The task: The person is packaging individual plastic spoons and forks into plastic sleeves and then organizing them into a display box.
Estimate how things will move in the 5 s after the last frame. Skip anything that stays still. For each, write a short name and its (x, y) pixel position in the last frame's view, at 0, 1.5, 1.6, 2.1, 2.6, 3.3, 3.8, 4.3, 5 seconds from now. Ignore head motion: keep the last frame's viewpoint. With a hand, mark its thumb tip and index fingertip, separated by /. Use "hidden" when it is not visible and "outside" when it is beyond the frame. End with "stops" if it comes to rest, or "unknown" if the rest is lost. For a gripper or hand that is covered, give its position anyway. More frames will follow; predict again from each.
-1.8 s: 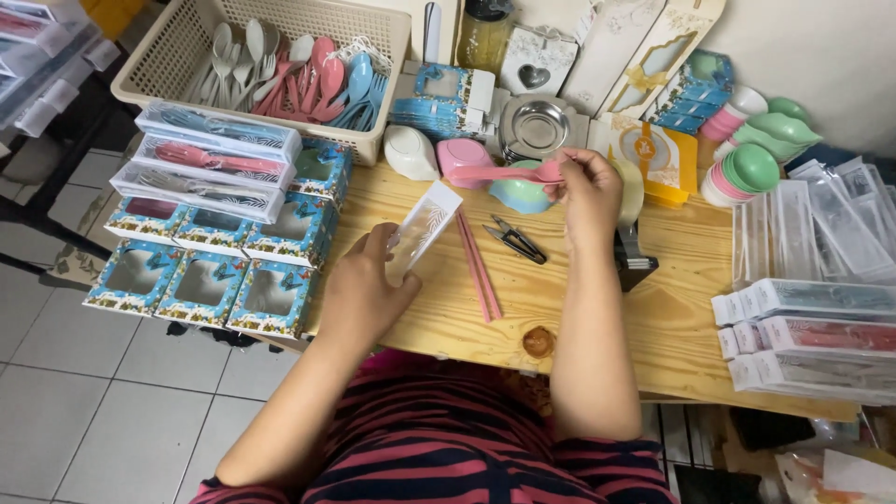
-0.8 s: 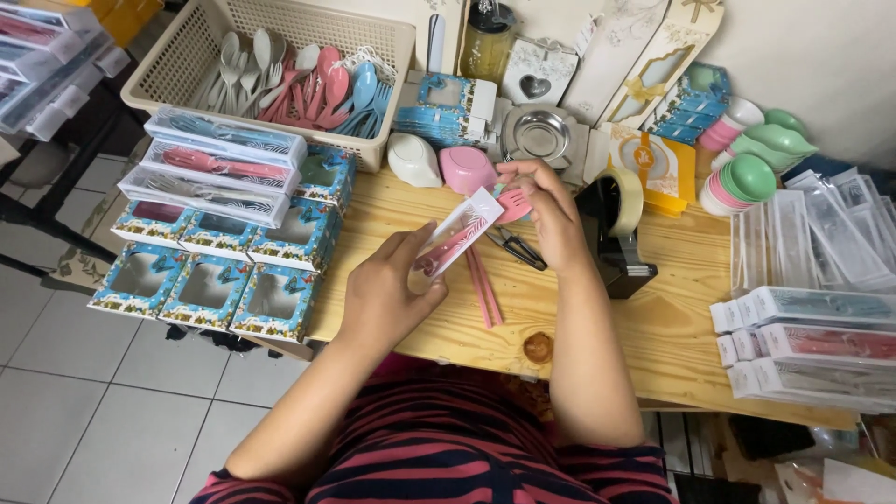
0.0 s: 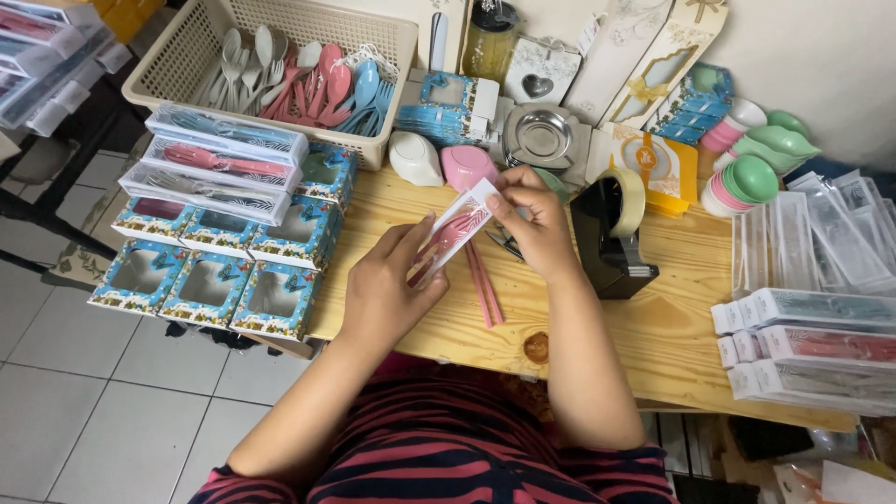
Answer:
clear plastic cutlery box with white insert: (451, 234) (425, 241) (420, 242) (425, 254) (429, 253) (431, 264) (441, 281) stops
pink plastic spoon and fork pair: (451, 237) (423, 247) (417, 250) (421, 261) (424, 261) (427, 271) (436, 286) stops
pair of pink chopsticks: (480, 276) (463, 251) (490, 268) (523, 261) (528, 258) (541, 178) (459, 211) (431, 215) hidden
left hand: (437, 272)/(432, 217) (438, 267)/(410, 215) (435, 271)/(418, 229) (437, 286)/(425, 254) (436, 285)/(424, 255) (444, 287)/(433, 235) (450, 309)/(450, 260) (450, 307)/(448, 276) (451, 307)/(454, 262)
right hand: (488, 198)/(490, 217) (457, 254)/(470, 263) (477, 255)/(478, 256) (526, 268)/(519, 257) (532, 268)/(521, 258) (519, 190)/(504, 190) (445, 236)/(432, 228) (471, 214)/(469, 187) (494, 265)/(451, 238)

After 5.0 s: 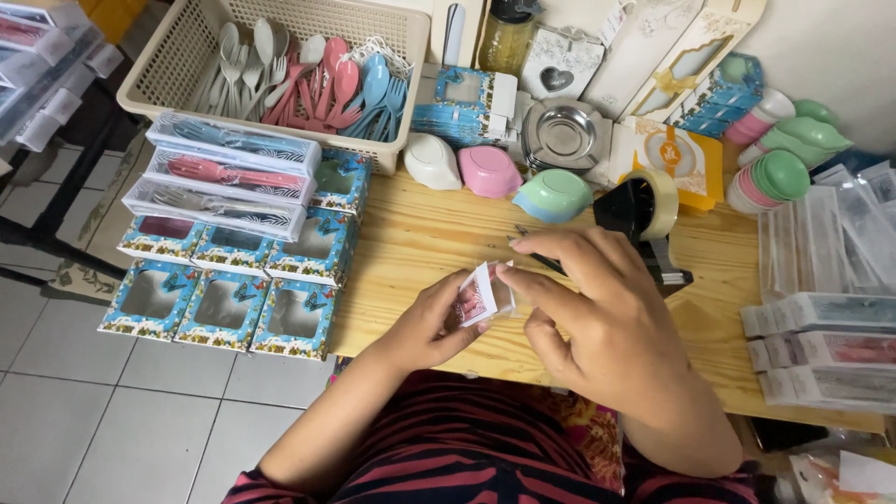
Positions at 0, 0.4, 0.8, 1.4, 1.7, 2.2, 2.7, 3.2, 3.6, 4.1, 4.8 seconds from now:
clear plastic cutlery box with white insert: (479, 297) (476, 274) (536, 286) (562, 240) (565, 249) (575, 259) (581, 259) (587, 253) (585, 252) (578, 254) (575, 257)
pink plastic spoon and fork pair: (470, 301) (475, 280) (525, 288) (552, 252) (554, 265) (568, 270) (579, 267) (584, 262) (582, 261) (576, 265) (570, 271)
left hand: (486, 324)/(488, 277) (503, 300)/(458, 259) (538, 310)/(503, 278) (565, 237)/(522, 187) (567, 242)/(561, 209) (571, 254)/(581, 232) (571, 252)/(575, 232) (575, 247)/(576, 227) (575, 248)/(577, 226) (569, 250)/(567, 236) (577, 255)/(581, 242)
right hand: (551, 295)/(506, 268) (566, 285)/(570, 225) (545, 296)/(644, 262) (586, 236)/(636, 219) (577, 249)/(616, 224) (589, 280)/(617, 229) (786, 424)/(840, 448) (744, 434)/(748, 439) (728, 444)/(766, 430) (748, 478)/(696, 457) (577, 256)/(639, 213)

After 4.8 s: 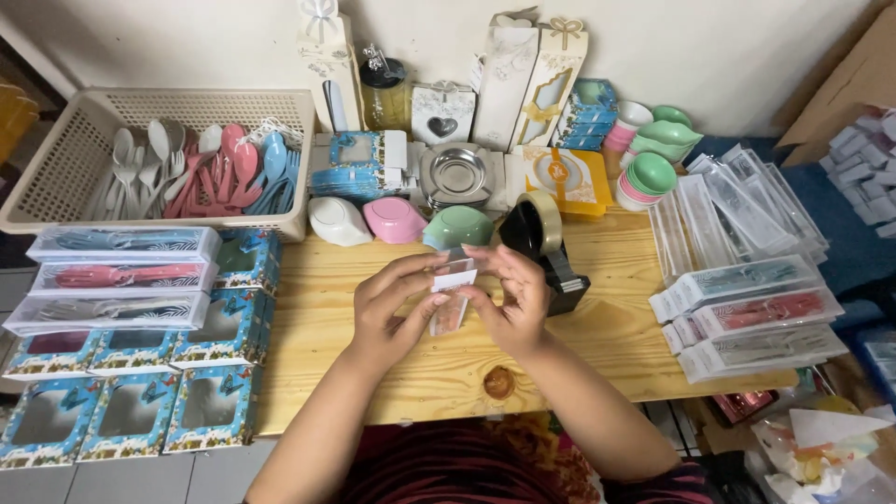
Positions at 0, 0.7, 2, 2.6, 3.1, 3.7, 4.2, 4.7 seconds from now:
clear plastic cutlery box with white insert: (451, 294) (458, 305) (466, 310) (437, 306) (434, 300) (442, 297) (453, 294) (451, 296)
pink plastic spoon and fork pair: (449, 308) (457, 321) (469, 324) (434, 317) (429, 317) hidden hidden hidden
left hand: (446, 293)/(445, 281) (446, 310)/(446, 298) (442, 301)/(442, 293) (427, 293)/(423, 293) (435, 302)/(415, 279) (433, 296)/(419, 282) (450, 309)/(437, 291) (444, 309)/(440, 298)
right hand: (462, 290)/(501, 241) (468, 306)/(461, 280) (470, 291)/(470, 283) (455, 281)/(448, 282) (455, 291)/(453, 290) (458, 300)/(460, 306) (469, 295)/(472, 297) (470, 298)/(474, 299)

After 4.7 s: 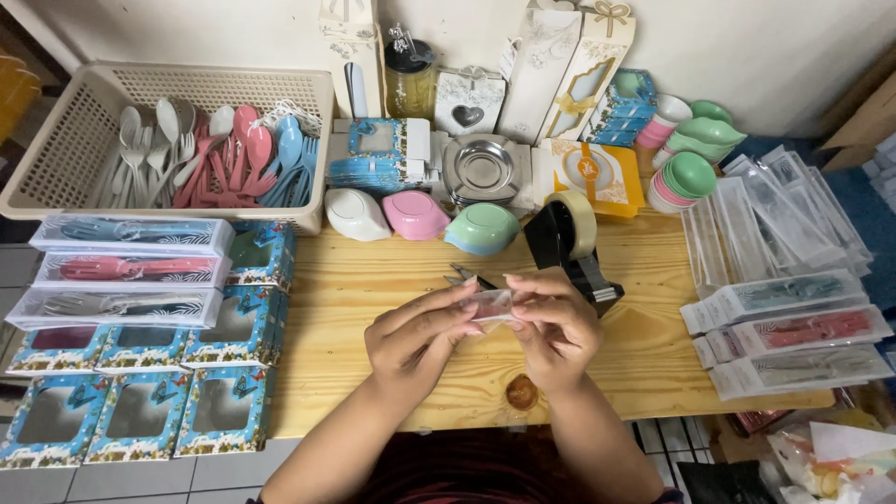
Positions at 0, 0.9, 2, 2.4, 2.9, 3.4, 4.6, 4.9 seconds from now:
left hand: (481, 324)/(478, 314) (476, 327)/(485, 325) (479, 326)/(478, 321) (480, 327)/(477, 327) (476, 324)/(479, 325) (476, 326)/(459, 318) (479, 318)/(456, 289) (478, 313)/(466, 303)
right hand: (508, 312)/(512, 313) (509, 309)/(491, 276) (505, 336)/(494, 311) (514, 327)/(498, 317) (508, 322)/(516, 313) (512, 330)/(548, 323) (503, 328)/(534, 285) (497, 334)/(509, 317)

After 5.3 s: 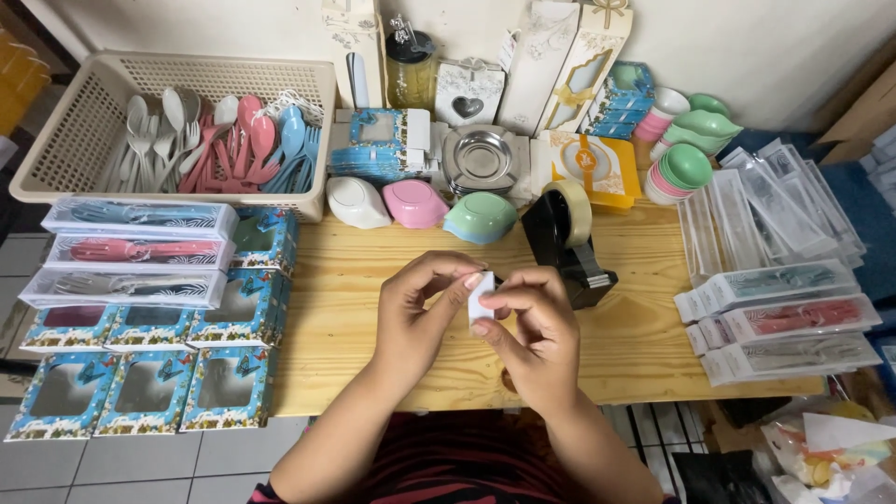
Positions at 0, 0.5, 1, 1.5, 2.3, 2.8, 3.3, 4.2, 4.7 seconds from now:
clear plastic cutlery box with white insert: (480, 300) (494, 304) (483, 316) (484, 319) (475, 316) stops
left hand: (477, 278)/(480, 271) (500, 331)/(495, 297) (495, 345)/(485, 308) (496, 346)/(492, 312) (485, 337)/(477, 307) stops
right hand: (476, 315)/(484, 300) (509, 326)/(502, 308) (502, 343)/(493, 325) (501, 346)/(493, 328) (611, 265)/(603, 265) (603, 264)/(602, 265) (606, 265)/(621, 239) (611, 279)/(628, 264) (611, 288)/(626, 275)

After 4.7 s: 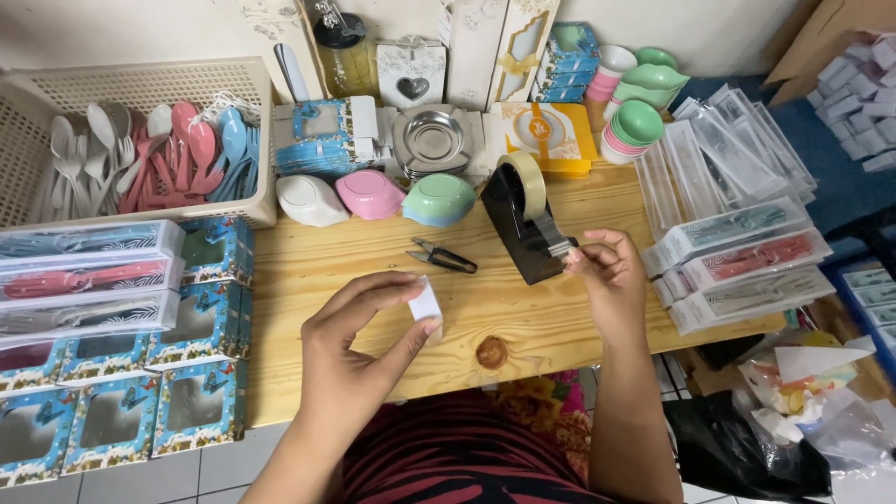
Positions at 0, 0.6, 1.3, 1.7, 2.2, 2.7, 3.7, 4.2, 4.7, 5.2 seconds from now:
clear plastic cutlery box with white insert: (424, 302) (425, 303) (434, 320) (448, 330) (448, 326) (451, 325) (452, 325) (439, 327) stops
piece of clear adhesive tape: hidden (562, 266) (522, 309) (496, 321) (470, 313) (467, 311) (465, 317) hidden hidden hidden
left hand: (435, 321)/(421, 293) (436, 323)/(422, 293) (450, 339)/(434, 311) (468, 345)/(451, 313) (467, 343)/(436, 306) (468, 346)/(441, 329) (466, 347)/(457, 326) (453, 349)/(444, 327) (447, 353)/(438, 329) (446, 354)/(436, 338)
right hand: (571, 253)/(585, 238) (562, 266)/(585, 255) (550, 316)/(551, 310) (509, 323)/(509, 311) (477, 318)/(478, 304) (471, 315)/(471, 304) (483, 306)/(475, 324) (460, 311)/(463, 338) (451, 309)/(457, 337) (460, 320)/(464, 310)

